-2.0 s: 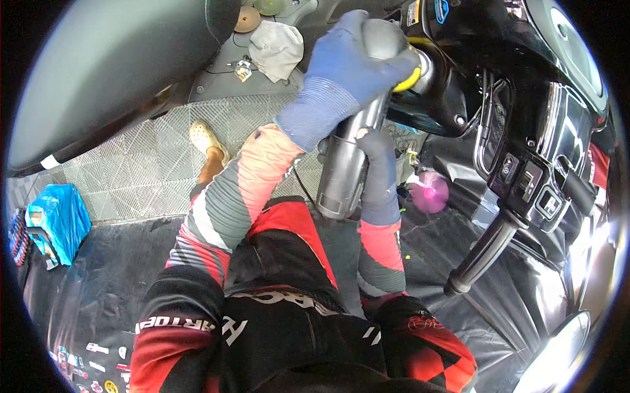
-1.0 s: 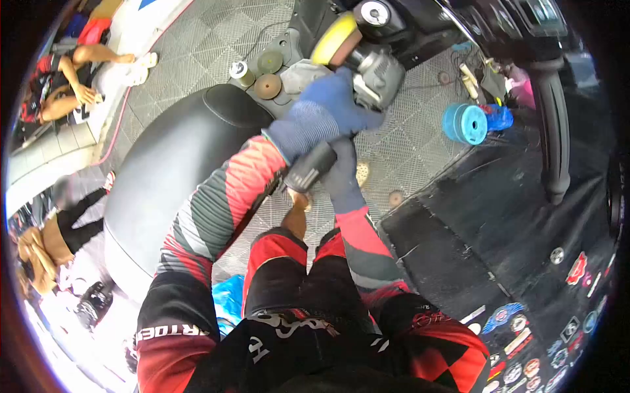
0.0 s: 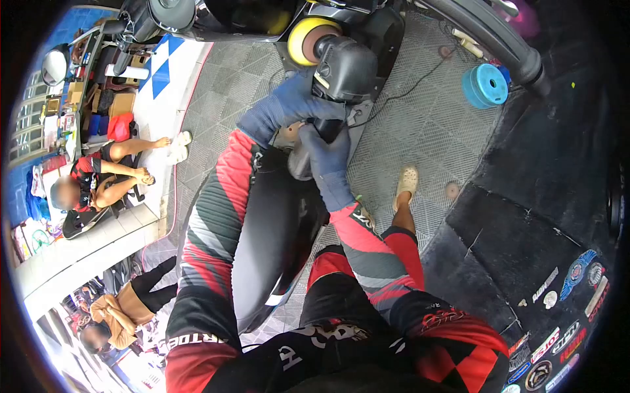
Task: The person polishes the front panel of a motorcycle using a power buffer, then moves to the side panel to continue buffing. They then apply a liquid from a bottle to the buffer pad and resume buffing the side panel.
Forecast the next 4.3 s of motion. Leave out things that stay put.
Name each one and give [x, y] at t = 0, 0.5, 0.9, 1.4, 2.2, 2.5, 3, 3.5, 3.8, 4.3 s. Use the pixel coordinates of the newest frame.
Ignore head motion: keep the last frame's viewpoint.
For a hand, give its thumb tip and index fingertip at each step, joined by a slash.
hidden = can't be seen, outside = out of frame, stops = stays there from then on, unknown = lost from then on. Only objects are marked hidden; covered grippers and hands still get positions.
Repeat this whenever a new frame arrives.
black power buffer with yellow pad: [341, 84] [318, 64] [313, 63] [308, 58] [328, 77] [373, 58] [352, 51] [353, 59] stops
black scooter handlebar with instrument display: [482, 29] [482, 29] [482, 29] [482, 29] [482, 29] [482, 29] [482, 29] [482, 29] outside outside
left hand: [342, 110]/[343, 83] [310, 72]/[344, 44] [312, 77]/[338, 41] [300, 71]/[335, 38] [334, 110]/[349, 45] [380, 101]/[389, 52] [355, 92]/[379, 45] [124, 82]/[112, 73] [144, 54]/[135, 42] [141, 52]/[140, 46]
right hand: [304, 123]/[317, 111] [334, 116]/[373, 91] [333, 114]/[368, 83] [333, 110]/[367, 77] [358, 122]/[383, 79] [367, 115]/[397, 83] [363, 111]/[391, 78] [365, 120]/[399, 77] [359, 115]/[394, 76] [355, 114]/[392, 78]

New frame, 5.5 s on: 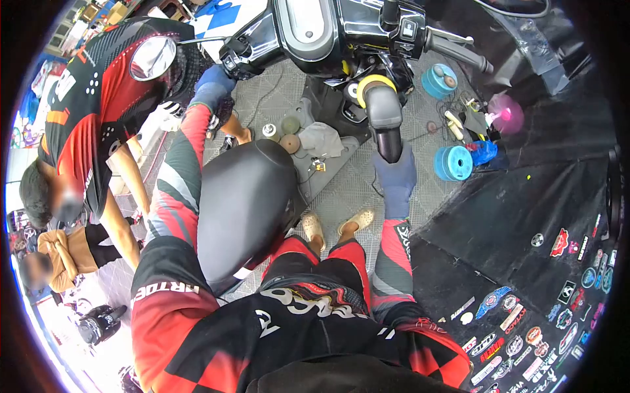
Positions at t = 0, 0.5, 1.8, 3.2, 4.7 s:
black power buffer with yellow pad: [385, 116] [387, 104] [389, 114] [388, 85] [401, 108]
left hand: [234, 75]/[227, 70] [226, 89]/[224, 88] [420, 128]/[416, 131] [420, 88]/[424, 97] [428, 118]/[431, 119]
right hand: [376, 152]/[400, 140] [378, 145]/[403, 132] [403, 149]/[419, 119] [417, 117]/[423, 83] [425, 140]/[418, 130]

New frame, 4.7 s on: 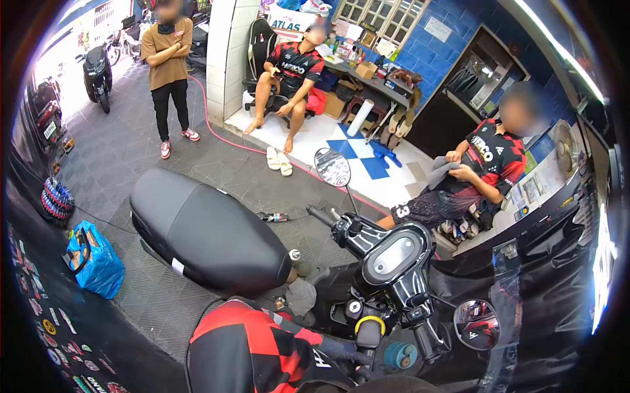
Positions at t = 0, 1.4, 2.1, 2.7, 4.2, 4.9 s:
black power buffer with yellow pad: [368, 338] [369, 333] [383, 323] [374, 328] [383, 324] [378, 327]
left hand: [373, 354]/[373, 358] [372, 348]/[370, 353] [377, 347]/[388, 340] [376, 343]/[375, 345] [377, 343]/[376, 343] [375, 347]/[374, 349]
right hand: [357, 362]/[359, 356] [363, 356]/[364, 349] [374, 347]/[373, 342] [367, 351]/[369, 346] [366, 349]/[370, 344] [370, 356]/[373, 351]

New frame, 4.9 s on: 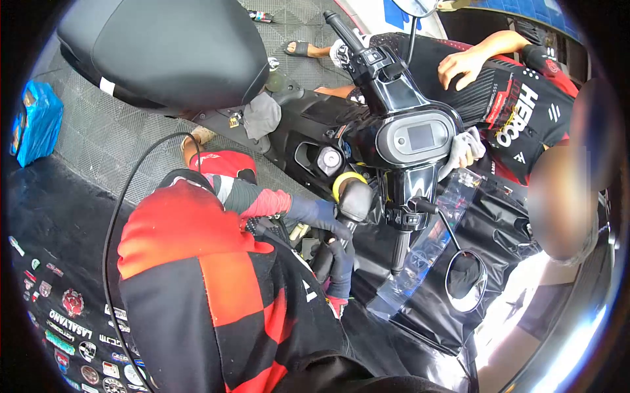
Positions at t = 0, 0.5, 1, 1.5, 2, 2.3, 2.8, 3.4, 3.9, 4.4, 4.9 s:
black power buffer with yellow pad: [352, 207] [335, 215] [355, 212] [359, 212] [363, 205] [342, 206] [352, 212] [364, 207] [356, 210] [366, 207] [347, 211]
left hand: [345, 237]/[340, 232] [330, 245]/[328, 239] [349, 237]/[345, 233] [352, 240]/[345, 230] [355, 230]/[349, 225] [339, 236]/[341, 232] [348, 240]/[345, 236] [362, 235]/[354, 226] [352, 240]/[348, 229] [364, 234]/[353, 225] [355, 243]/[346, 238]
right hand: [334, 239]/[335, 229] [318, 246]/[327, 229] [335, 240]/[335, 231] [339, 240]/[339, 230] [339, 231]/[341, 222] [330, 237]/[339, 222] [335, 246]/[339, 232] [347, 240]/[348, 229] [342, 243]/[344, 231] [347, 241]/[344, 231] [341, 246]/[344, 231]

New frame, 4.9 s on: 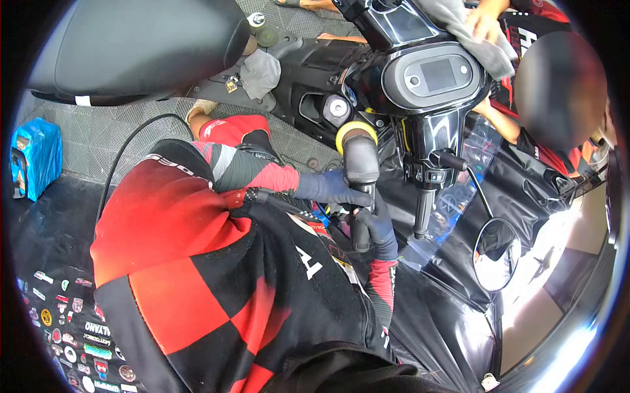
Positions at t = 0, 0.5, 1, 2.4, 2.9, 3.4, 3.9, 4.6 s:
black power buffer with yellow pad: [361, 167] [366, 166] [348, 172] [374, 164] [368, 170] [352, 177] [353, 184] [355, 163]
left hand: [372, 206]/[363, 199] [370, 196]/[367, 184] [359, 204]/[355, 205] [379, 195]/[369, 191] [375, 200]/[374, 193] [358, 211]/[351, 210] [341, 224]/[316, 189] [341, 200]/[324, 153]
right hand: [358, 208]/[361, 188] [357, 207]/[365, 183] [355, 216]/[371, 179] [364, 201]/[357, 186] [365, 210]/[364, 190] [346, 216]/[344, 201] [303, 202]/[310, 183] [311, 167]/[329, 144]

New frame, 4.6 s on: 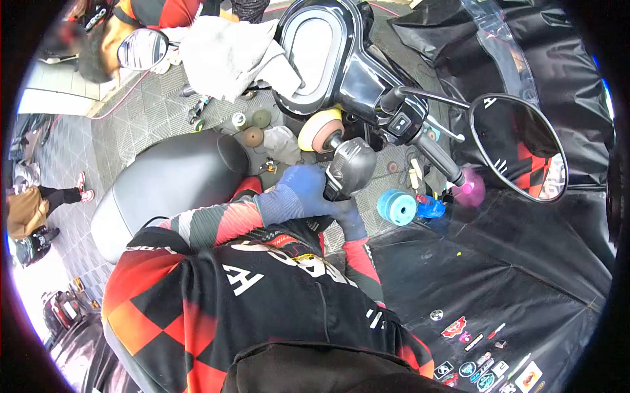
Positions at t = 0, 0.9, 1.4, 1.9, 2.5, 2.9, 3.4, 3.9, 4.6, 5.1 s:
black power buffer with yellow pad: [346, 169] [348, 109] [342, 118] [335, 120] [339, 151] [355, 92] [342, 115] [345, 117] [344, 98] [344, 127]
left hand: [345, 209]/[316, 183] [355, 152]/[360, 125] [356, 166]/[360, 136] [351, 163]/[355, 135] [339, 195]/[344, 162] [351, 120]/[350, 113] [337, 145]/[339, 136] [351, 149]/[347, 129] [338, 126]/[341, 114] [329, 134]/[333, 127]
right hand: [317, 199]/[324, 170] [329, 176]/[348, 131] [332, 180]/[365, 133] [330, 183]/[361, 139] [323, 209]/[354, 161] [327, 160]/[342, 113] [320, 187]/[351, 142] [327, 187]/[355, 142] [328, 175]/[356, 139] [342, 208]/[367, 159]

